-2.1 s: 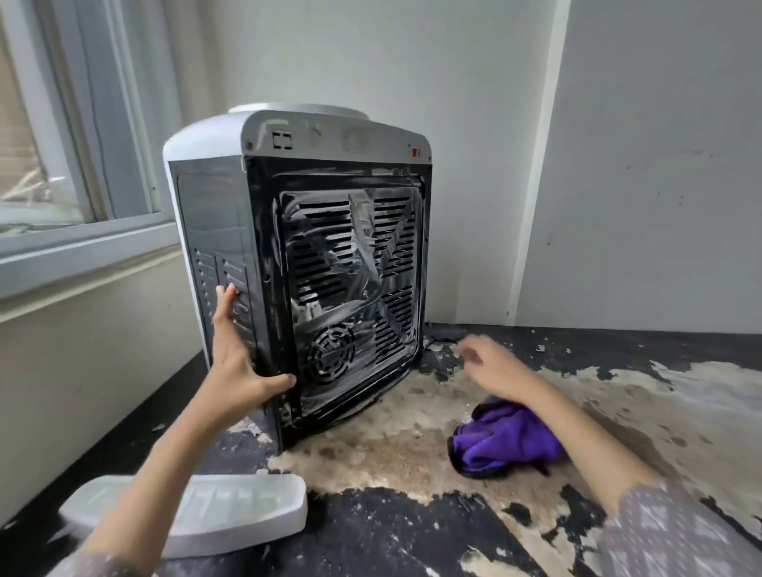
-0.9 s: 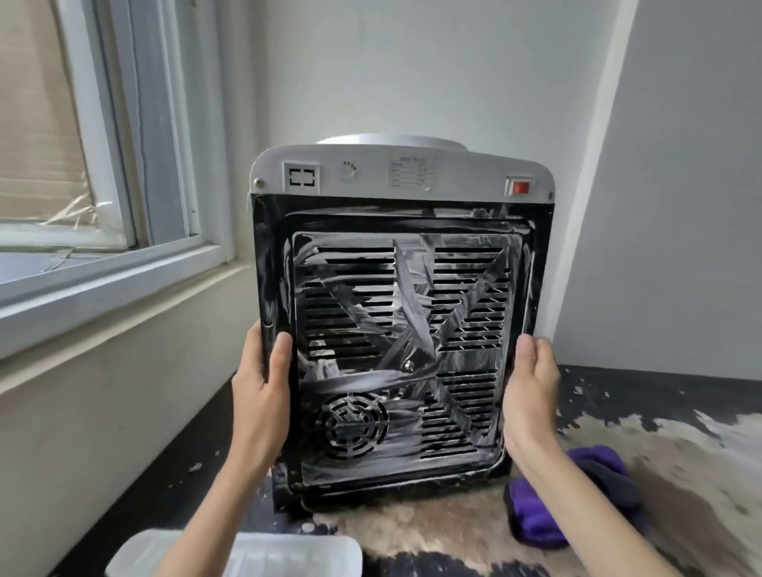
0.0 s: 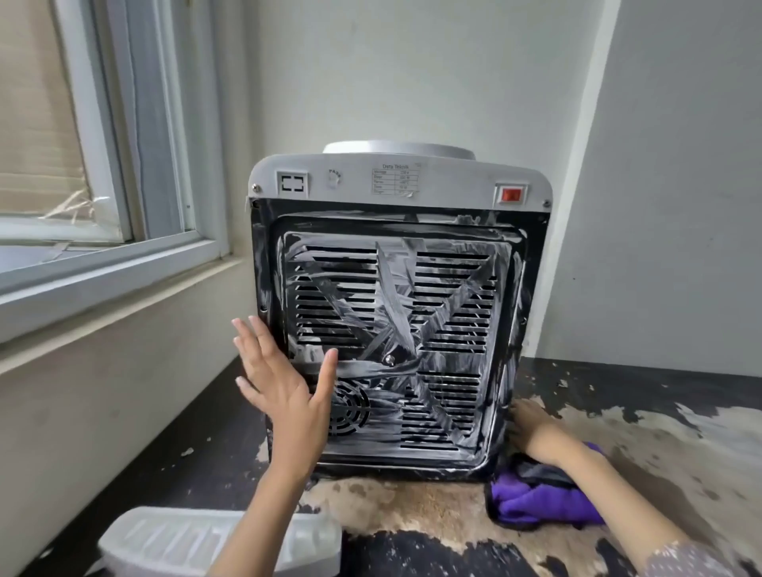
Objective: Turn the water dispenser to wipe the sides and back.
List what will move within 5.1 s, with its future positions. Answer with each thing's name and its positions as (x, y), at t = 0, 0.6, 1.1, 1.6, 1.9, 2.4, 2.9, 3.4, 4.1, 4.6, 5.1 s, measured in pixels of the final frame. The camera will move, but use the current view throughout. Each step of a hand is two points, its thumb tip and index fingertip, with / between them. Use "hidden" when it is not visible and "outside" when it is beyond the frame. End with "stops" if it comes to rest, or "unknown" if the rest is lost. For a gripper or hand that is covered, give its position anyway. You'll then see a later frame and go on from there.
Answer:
purple microfiber cloth: (543, 490) (543, 490) (543, 490) (543, 490) (543, 490) (572, 506) (600, 503) (575, 455) (550, 327) (453, 316) (540, 310)
left hand: (339, 351)/(253, 314) (363, 384)/(281, 305) (362, 425)/(262, 342) (375, 448)/(281, 347) (394, 453)/(300, 350) (396, 436)/(323, 358) (419, 353)/(392, 286) (486, 279)/(449, 178) (441, 235)/(394, 151) (384, 244)/(385, 150) (355, 221)/(383, 144)
right hand: (509, 427)/(495, 420) (516, 438)/(494, 442) (486, 442)/(504, 465) (496, 437)/(524, 458) (522, 446)/(559, 469) (574, 537)/(572, 477) (582, 391)/(619, 424) (659, 389)/(610, 397) (497, 301)/(562, 259) (414, 313)/(417, 250) (457, 268)/(519, 230)

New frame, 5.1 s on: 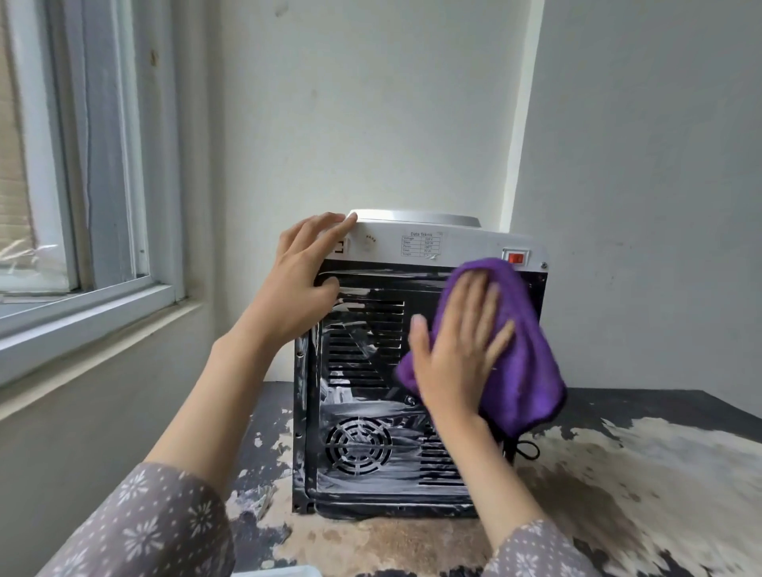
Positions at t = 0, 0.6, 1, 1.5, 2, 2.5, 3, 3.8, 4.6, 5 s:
purple microfiber cloth: (488, 347) (499, 347) (536, 372) (400, 345) (560, 357) (540, 358) (557, 503) (508, 473) (544, 394) (529, 472)
left hand: (328, 275)/(353, 210) (320, 246)/(345, 216) (328, 254)/(345, 218) (341, 251)/(342, 217) (347, 256)/(344, 213) (446, 276)/(436, 219) (447, 272)/(440, 218) (442, 271)/(440, 218) (441, 273)/(439, 219) (386, 340)/(371, 283)
right hand: (418, 313)/(467, 280) (454, 334)/(445, 284) (500, 332)/(515, 300) (368, 315)/(359, 285) (529, 323)/(508, 290) (520, 331)/(518, 289) (531, 482)/(506, 438) (501, 445)/(509, 390) (526, 358)/(524, 313) (493, 445)/(512, 399)

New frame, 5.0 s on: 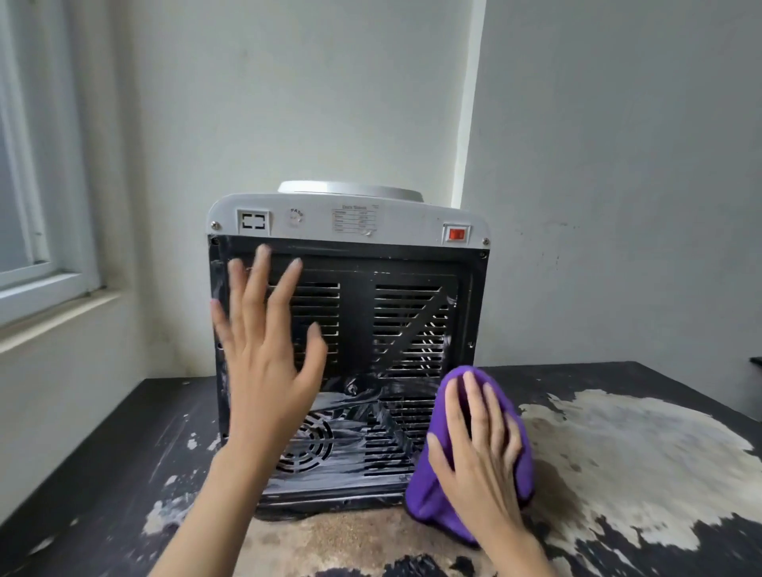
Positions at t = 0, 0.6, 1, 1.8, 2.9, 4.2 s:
purple microfiber cloth: (468, 454) (421, 330) (323, 346) (302, 361) (370, 364) (327, 330)
left hand: (313, 325)/(295, 261) (250, 347)/(238, 298) (224, 336)/(241, 300) (233, 340)/(235, 301) (268, 313)/(246, 286) (139, 303)/(229, 300)
right hand: (435, 429)/(454, 381) (355, 318)/(378, 258) (287, 300)/(282, 265) (290, 280)/(273, 262) (399, 296)/(388, 300) (266, 268)/(223, 245)

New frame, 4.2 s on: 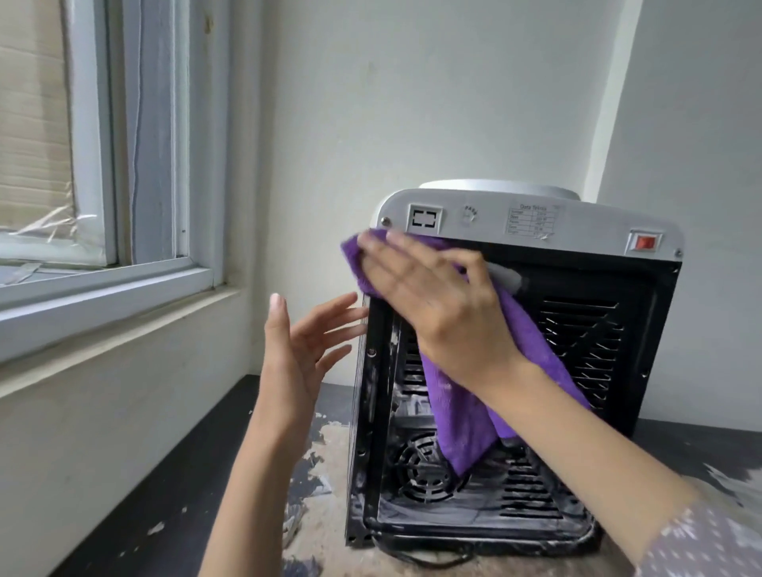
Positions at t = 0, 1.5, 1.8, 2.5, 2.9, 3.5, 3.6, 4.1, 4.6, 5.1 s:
purple microfiber cloth: (476, 347) (460, 405) (469, 369) (440, 519) (412, 482) (471, 537) (525, 559) (525, 444) (541, 432) (459, 501)
left hand: (280, 297)/(362, 303) (300, 311)/(362, 321) (303, 311)/(363, 319) (306, 395)/(357, 395) (287, 425)/(332, 431) (322, 446)/(358, 446) (324, 448)/(357, 446) (332, 452)/(365, 455) (334, 456)/(368, 452) (346, 462)/(355, 437)
right hand: (412, 270)/(368, 241) (404, 342)/(384, 346) (417, 298)/(390, 305) (413, 437)/(381, 416) (372, 445)/(337, 421) (492, 546)/(452, 534) (530, 544)/(491, 533) (467, 420)/(458, 376) (549, 378)/(516, 339) (436, 465)/(389, 443)

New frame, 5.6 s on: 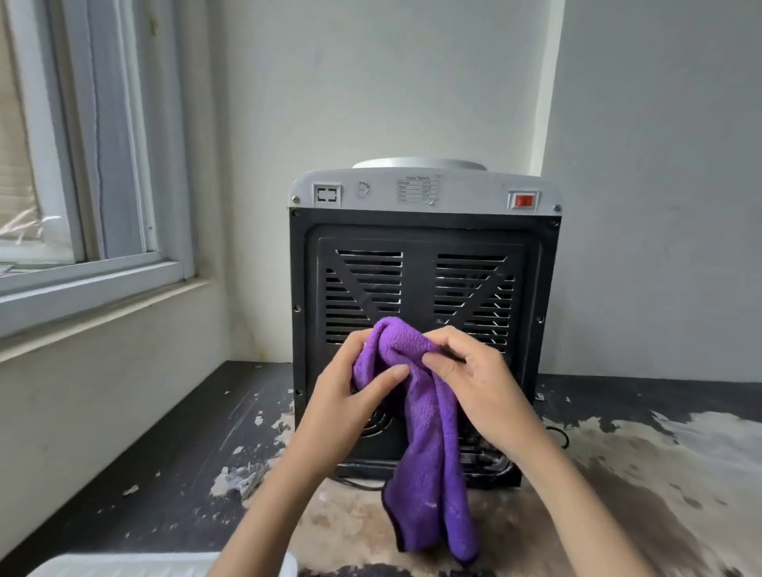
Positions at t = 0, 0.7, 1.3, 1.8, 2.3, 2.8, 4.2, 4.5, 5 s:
purple microfiber cloth: (419, 428) (380, 426) (418, 419) (360, 294) (421, 344) (394, 330) (424, 376) (426, 376) (413, 358)
left hand: (416, 370)/(403, 342) (370, 301)/(361, 331) (442, 382)/(426, 332) (379, 260)/(367, 246) (455, 314)/(454, 305) (416, 279)/(410, 270) (454, 289)/(437, 289) (455, 302)/(442, 291) (441, 297)/(433, 286)
right hand: (420, 356)/(405, 352) (408, 462)/(419, 437) (439, 339)/(427, 351) (515, 336)/(534, 307) (518, 344)/(534, 311) stops

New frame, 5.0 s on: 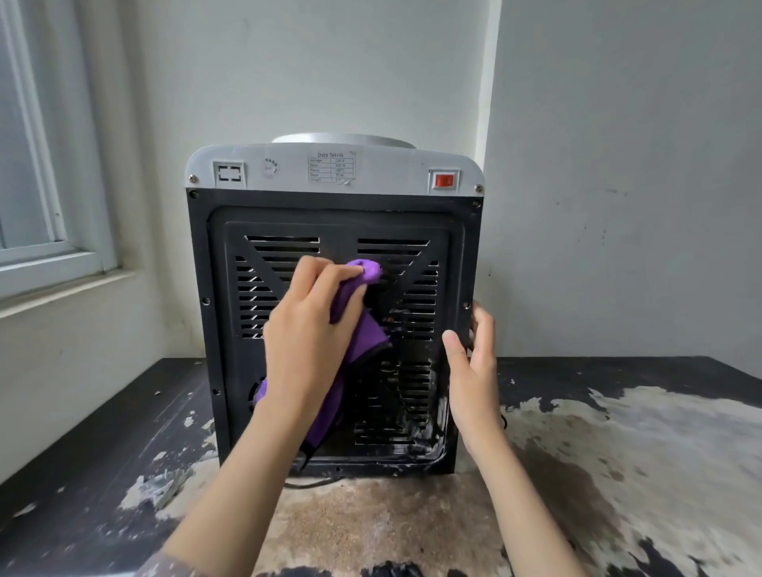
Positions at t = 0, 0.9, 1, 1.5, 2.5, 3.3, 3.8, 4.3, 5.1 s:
purple microfiber cloth: (331, 351) (354, 381) (372, 409) (368, 400) (377, 500) (385, 488) (368, 514) (357, 517) (370, 497)
left hand: (360, 285)/(353, 274) (390, 343)/(402, 320) (417, 380)/(433, 358) (402, 365)/(415, 339) (426, 448)/(423, 446) (426, 439)/(423, 439) (360, 516)/(372, 502) (383, 485)/(382, 489) (412, 495)/(408, 485)
right hand: (446, 329)/(460, 297) (445, 333)/(461, 299) (446, 334)/(461, 298) (445, 332)/(461, 298) (490, 314)/(462, 298) (495, 311)/(463, 296) (499, 313)/(465, 300) (491, 318)/(463, 302) (488, 321)/(463, 305)

